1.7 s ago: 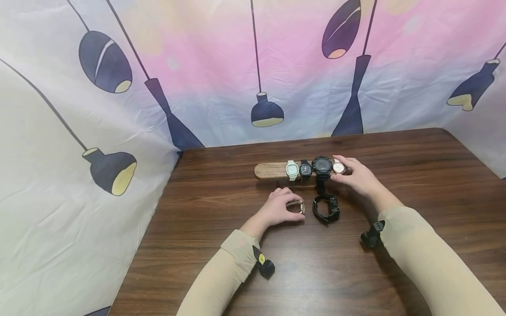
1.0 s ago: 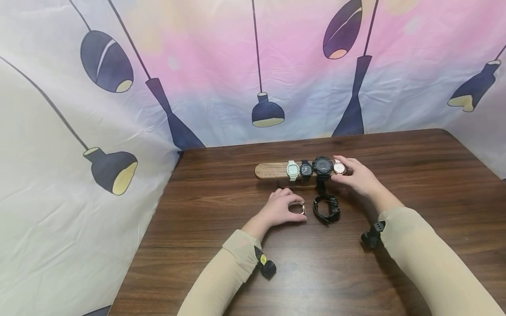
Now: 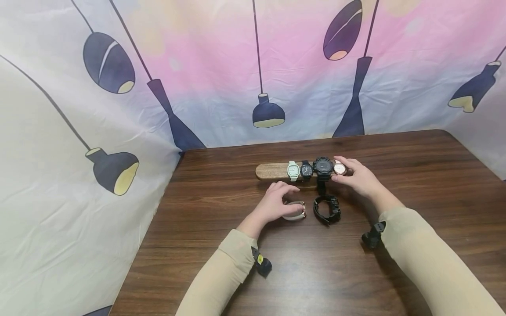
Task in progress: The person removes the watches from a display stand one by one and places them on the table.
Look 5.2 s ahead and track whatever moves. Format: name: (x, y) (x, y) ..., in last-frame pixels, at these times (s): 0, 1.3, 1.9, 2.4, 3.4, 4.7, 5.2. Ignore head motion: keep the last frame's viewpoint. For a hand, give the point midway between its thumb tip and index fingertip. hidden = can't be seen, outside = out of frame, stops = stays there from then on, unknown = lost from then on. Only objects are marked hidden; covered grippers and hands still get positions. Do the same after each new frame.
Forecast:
left hand: (295, 200) (271, 182) (266, 174) (273, 168) (286, 168) (291, 171) (290, 171)

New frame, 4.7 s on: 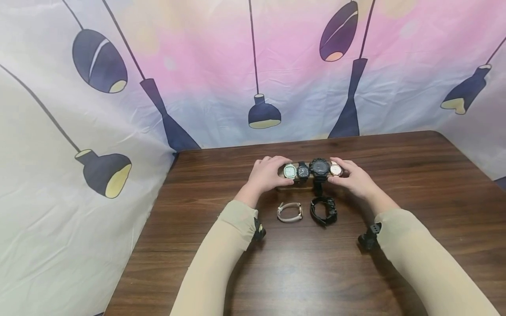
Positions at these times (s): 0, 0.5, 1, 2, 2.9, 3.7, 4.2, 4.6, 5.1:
mint green digital watch: (289, 172) (290, 172) (290, 172) (288, 172) (283, 173) (282, 173) (276, 173) (274, 173) (270, 173)
left hand: (287, 172) (287, 172) (287, 172) (288, 173) (281, 173) (280, 173) (275, 173) (273, 173) (268, 173)

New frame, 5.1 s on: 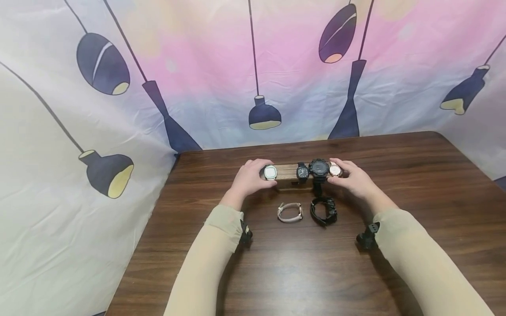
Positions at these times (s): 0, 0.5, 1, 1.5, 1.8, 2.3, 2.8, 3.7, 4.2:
mint green digital watch: (270, 173) (267, 173) (265, 173) (260, 173) (260, 173) (257, 173) (256, 174) (249, 175) (248, 178)
left hand: (269, 173) (265, 174) (263, 174) (260, 173) (259, 174) (257, 174) (256, 173) (247, 175) (247, 177)

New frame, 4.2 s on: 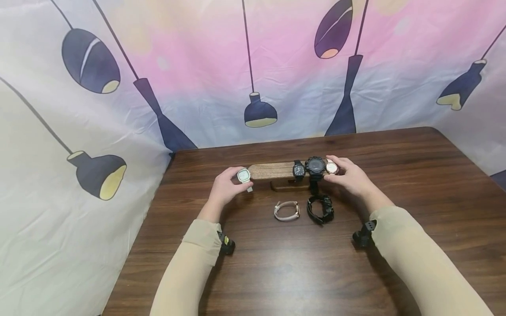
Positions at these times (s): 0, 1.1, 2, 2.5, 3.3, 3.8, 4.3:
mint green digital watch: (244, 177) (245, 187) (254, 196) (258, 200) (261, 205) stops
left hand: (242, 176) (244, 188) (253, 198) (257, 202) (261, 207) (263, 210) (264, 210)

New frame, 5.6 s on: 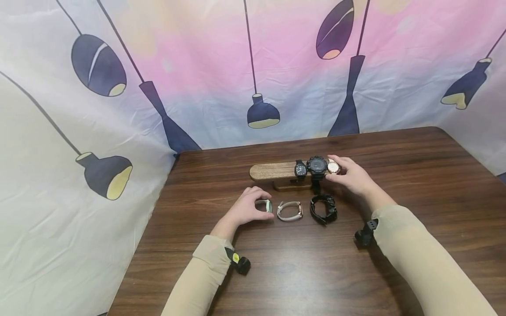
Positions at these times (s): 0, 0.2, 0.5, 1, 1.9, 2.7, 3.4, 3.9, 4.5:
left hand: (266, 208) (264, 203) (262, 197) (257, 188) (259, 172) (268, 170) stops

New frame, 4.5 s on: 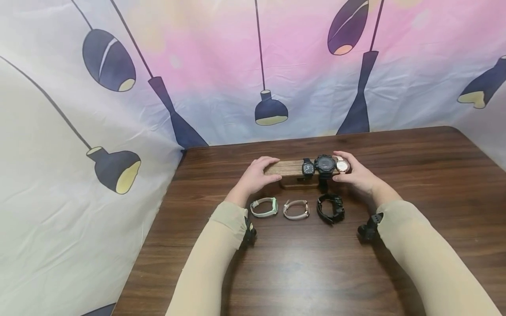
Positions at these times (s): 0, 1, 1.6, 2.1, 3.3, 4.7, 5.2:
white and rose gold watch: (342, 165) (342, 165) (341, 165) (344, 165) (345, 165) (360, 174) (356, 179)
right hand: (329, 165) (331, 165) (333, 166) (336, 166) (336, 166) (354, 173) (354, 179)

